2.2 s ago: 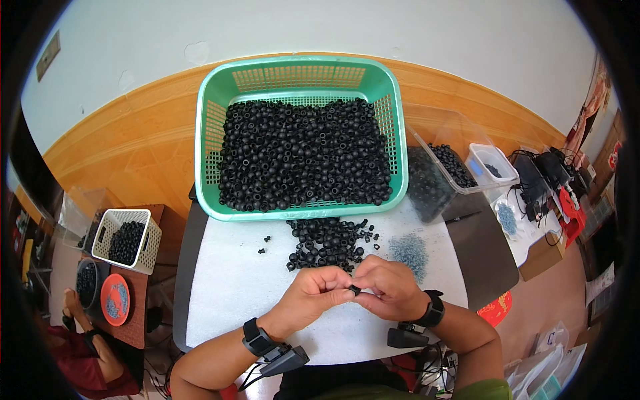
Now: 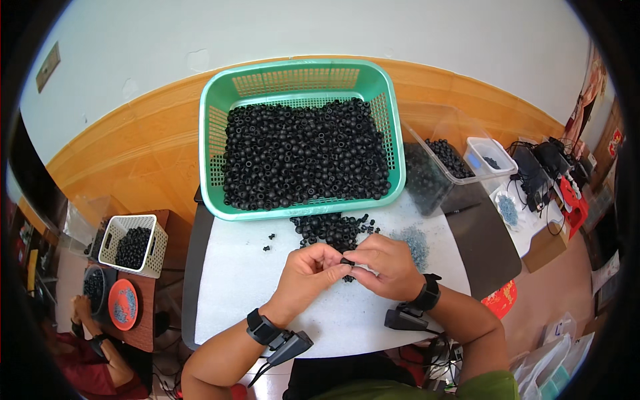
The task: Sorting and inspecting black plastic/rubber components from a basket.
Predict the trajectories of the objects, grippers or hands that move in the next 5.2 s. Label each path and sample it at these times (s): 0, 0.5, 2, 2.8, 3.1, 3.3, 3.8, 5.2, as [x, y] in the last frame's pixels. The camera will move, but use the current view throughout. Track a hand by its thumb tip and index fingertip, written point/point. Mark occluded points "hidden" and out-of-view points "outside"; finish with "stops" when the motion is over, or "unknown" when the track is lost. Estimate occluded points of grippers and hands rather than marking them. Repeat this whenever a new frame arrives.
left hand: [346, 268]/[344, 265] [345, 268]/[352, 250] [345, 274]/[343, 267] [339, 269]/[339, 261] [340, 270]/[340, 261] [344, 272]/[346, 261] [353, 281]/[350, 274] [349, 278]/[353, 271]
right hand: [353, 271]/[346, 255] [354, 269]/[350, 260] [353, 270]/[351, 265] [365, 279]/[365, 276] [366, 278]/[366, 276] [370, 276]/[370, 275] [360, 271]/[355, 263] [358, 279]/[355, 267]

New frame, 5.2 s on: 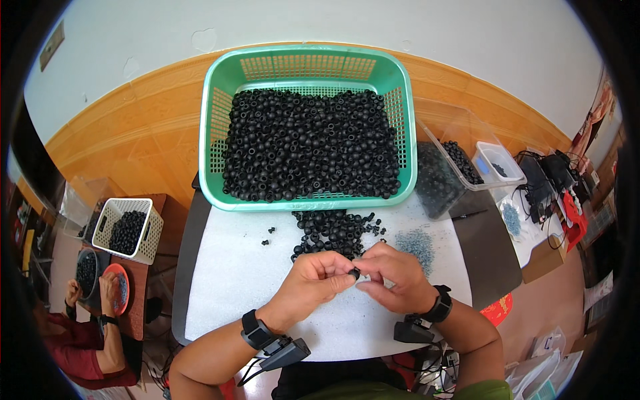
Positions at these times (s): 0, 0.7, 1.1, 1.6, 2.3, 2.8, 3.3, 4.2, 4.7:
black round plastic cap: hidden hidden hidden hidden [352, 261] [348, 263] [345, 267] [338, 261] [342, 265]
left hand: [353, 279]/[357, 272] [322, 241]/[329, 244] [287, 214]/[310, 230] [317, 230]/[322, 238] [348, 272]/[357, 248] [350, 273]/[350, 259] [345, 276]/[345, 267] [340, 272]/[337, 260] [339, 276]/[339, 267]
right hand: [362, 282]/[360, 269] [437, 198]/[451, 184] [421, 198]/[425, 188] [355, 250]/[353, 246] [362, 254]/[359, 252] [359, 262]/[355, 255] [358, 272]/[357, 267] [404, 241]/[404, 243] [404, 248]/[403, 247]

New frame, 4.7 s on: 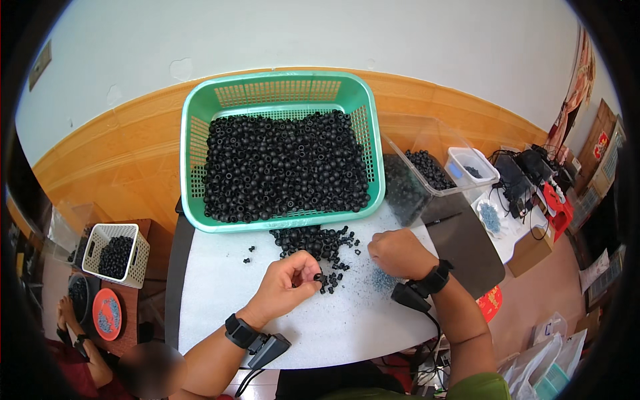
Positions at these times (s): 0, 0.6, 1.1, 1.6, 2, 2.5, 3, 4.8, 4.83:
black round plastic cap: [318, 277] [314, 274] [315, 272] [325, 273] [305, 256] [313, 262] [321, 270] [321, 281] [321, 281]
left hand: [317, 287]/[315, 279] [314, 284]/[313, 276] [318, 280]/[315, 272] [325, 280]/[325, 269] [306, 259]/[304, 253] [291, 244]/[290, 240] [316, 274]/[322, 265] [319, 287]/[319, 278] [319, 287]/[320, 277]
right hand: [379, 256]/[378, 256] [369, 263]/[369, 263] [365, 271]/[368, 267] [328, 263]/[331, 262] [331, 298]/[329, 290] [295, 353]/[299, 344] [334, 265]/[324, 260] [331, 282]/[322, 275] [332, 281]/[323, 274]

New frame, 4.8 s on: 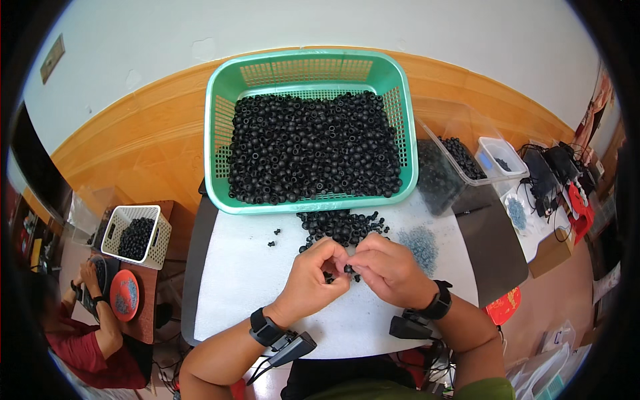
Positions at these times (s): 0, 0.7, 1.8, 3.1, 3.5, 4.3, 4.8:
black round plastic cap: [348, 269] [350, 266] [354, 267] [343, 251] [348, 258] [360, 269] [356, 269]
left hand: [346, 275]/[347, 265] [348, 275]/[351, 263] [355, 276]/[357, 265] [344, 257]/[343, 248] [348, 265]/[349, 255] [358, 279]/[360, 267] [354, 273]/[357, 267]
right hand: [360, 269]/[352, 262] [363, 266]/[361, 262] [363, 264]/[367, 258] [374, 268]/[375, 264] [374, 266]/[375, 260] [371, 268]/[367, 261] [364, 277]/[362, 261]

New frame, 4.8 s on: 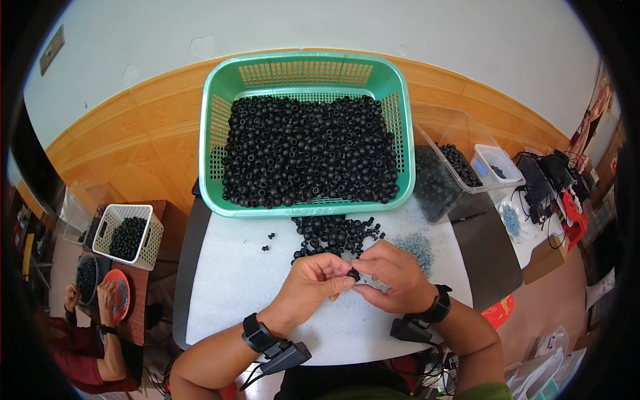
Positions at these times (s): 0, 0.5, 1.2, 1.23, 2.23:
left hand: [351, 279]/[354, 272] [351, 283]/[352, 278] [345, 279]/[345, 274] [346, 278]/[347, 272] [305, 231]/[313, 235]
right hand: [361, 283]/[359, 267] [357, 284]/[359, 271] [348, 281]/[357, 281] [350, 281]/[359, 280] [355, 247]/[356, 242]

